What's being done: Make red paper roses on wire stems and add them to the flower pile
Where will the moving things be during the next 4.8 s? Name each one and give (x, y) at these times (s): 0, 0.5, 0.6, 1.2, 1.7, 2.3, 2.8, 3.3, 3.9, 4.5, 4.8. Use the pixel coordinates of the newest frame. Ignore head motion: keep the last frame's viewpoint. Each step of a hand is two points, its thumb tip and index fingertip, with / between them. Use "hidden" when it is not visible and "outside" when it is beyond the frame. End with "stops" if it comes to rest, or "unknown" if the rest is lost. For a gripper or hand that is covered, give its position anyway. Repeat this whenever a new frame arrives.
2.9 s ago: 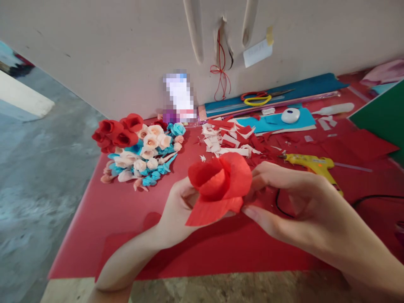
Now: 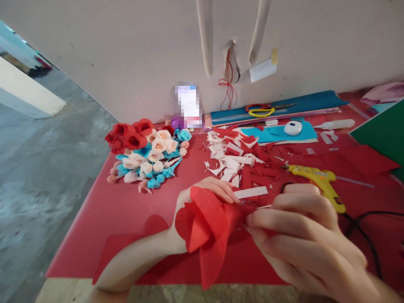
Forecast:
red paper rose on wire stem: (205, 226) (201, 195) (201, 186) (206, 170) (209, 167) (237, 152) (247, 144) (224, 176) (232, 181) (227, 192) (231, 190)
left hand: (219, 204)/(231, 202) (225, 213)/(225, 193) (221, 204)/(221, 186) (225, 198)/(230, 185) (222, 191)/(228, 191) (236, 189)/(239, 195) (195, 158)/(204, 147) (201, 178)/(218, 171) (201, 206)/(224, 211) (208, 205)/(214, 190) (193, 196)/(201, 189)
right hand: (268, 225)/(266, 251) (270, 194)/(263, 189) (255, 197)/(243, 192) (233, 206)/(228, 209) (229, 209)/(228, 209) (239, 181)/(227, 183) (242, 175)/(233, 178) (217, 202)/(209, 214) (225, 209)/(217, 221) (223, 212)/(218, 212) (225, 215)/(228, 225)

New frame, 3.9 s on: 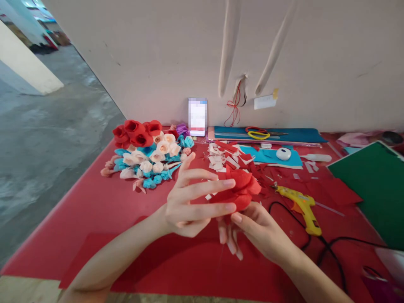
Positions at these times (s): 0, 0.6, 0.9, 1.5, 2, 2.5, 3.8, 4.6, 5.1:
red paper rose on wire stem: (239, 189) (233, 198) (237, 196) (230, 198) (226, 200) (223, 212) (225, 223) (231, 221) (246, 202)
left hand: (210, 207)/(231, 213) (218, 206)/(230, 193) (208, 196)/(220, 191) (213, 197)/(216, 190) (210, 204)/(215, 199) (214, 213)/(225, 207) (219, 206)/(235, 225) (212, 194)/(233, 205) (209, 185)/(230, 174)
right hand: (230, 212)/(220, 223) (224, 217)/(219, 217) (226, 219)/(226, 230) (224, 222)/(230, 235) (224, 225)/(228, 233) (227, 222)/(225, 224) (243, 206)/(232, 205) (239, 213)/(226, 211) (237, 214)/(236, 216)

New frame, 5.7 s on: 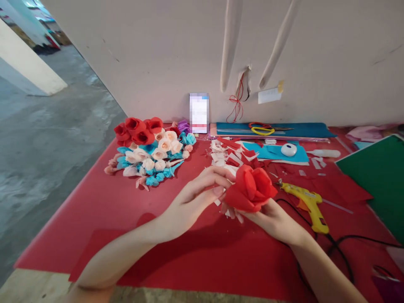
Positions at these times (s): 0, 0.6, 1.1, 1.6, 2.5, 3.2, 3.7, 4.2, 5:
red paper rose on wire stem: (250, 190) (243, 196) (242, 198) (244, 198) (248, 186) (242, 184) (251, 190) (251, 191) (256, 218)
left hand: (223, 186)/(235, 198) (228, 196)/(231, 195) (229, 201)/(229, 202) (229, 202)/(229, 205) (230, 206)/(224, 190) (212, 188)/(217, 189) (219, 182)/(229, 185) (229, 200)/(231, 190) (239, 229)/(240, 197)
right hand: (235, 207)/(238, 207) (231, 218)/(236, 217) (235, 215)/(242, 222) (239, 212)/(241, 225) (240, 205)/(242, 213) (233, 205)/(237, 215) (238, 207)/(242, 220) (227, 211)/(226, 221) (230, 218)/(241, 237)

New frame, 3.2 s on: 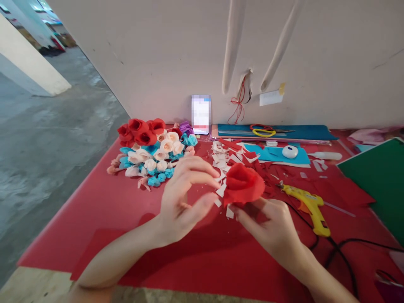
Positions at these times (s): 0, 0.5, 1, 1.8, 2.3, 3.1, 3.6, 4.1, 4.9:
red paper rose on wire stem: (243, 185) (253, 191) (252, 192) (257, 219) (264, 221) (264, 228) (264, 233) (265, 221) (266, 208)
left hand: (214, 189)/(219, 190) (221, 183)/(231, 186) (231, 201)/(233, 191) (240, 230)/(242, 198) (230, 225)/(247, 192) (228, 223)/(246, 199) (231, 221)/(260, 220) (221, 201)/(245, 192) (214, 179)/(227, 193)
right hand: (234, 206)/(238, 217) (239, 208)/(244, 221) (229, 212)/(228, 222) (232, 219)/(242, 238) unknown

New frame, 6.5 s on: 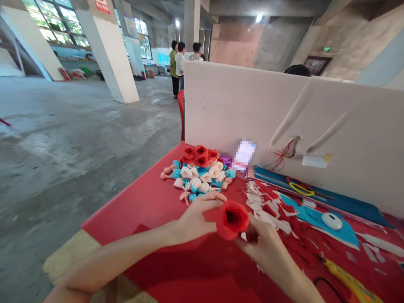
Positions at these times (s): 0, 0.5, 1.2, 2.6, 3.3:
red paper rose on wire stem: (232, 220) (245, 205) (258, 190) (277, 198) (277, 197)
left hand: (231, 224)/(233, 211) (196, 203)/(203, 201) (172, 148)/(176, 147) (191, 150)/(191, 153) unknown
right hand: (238, 232)/(230, 220) (233, 212)/(235, 214) (243, 197)/(247, 198) (258, 205)/(262, 203) (258, 206)/(262, 205)

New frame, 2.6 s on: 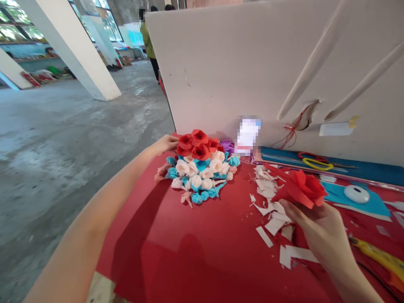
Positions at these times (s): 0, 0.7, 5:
red paper rose on wire stem: (303, 190) (304, 190) (328, 265)
bunch of red, cream and blue paper roses: (198, 153) hidden (263, 261)
right hand: (278, 203)/(282, 197) (279, 205)/(283, 201) (302, 258)/(305, 257)

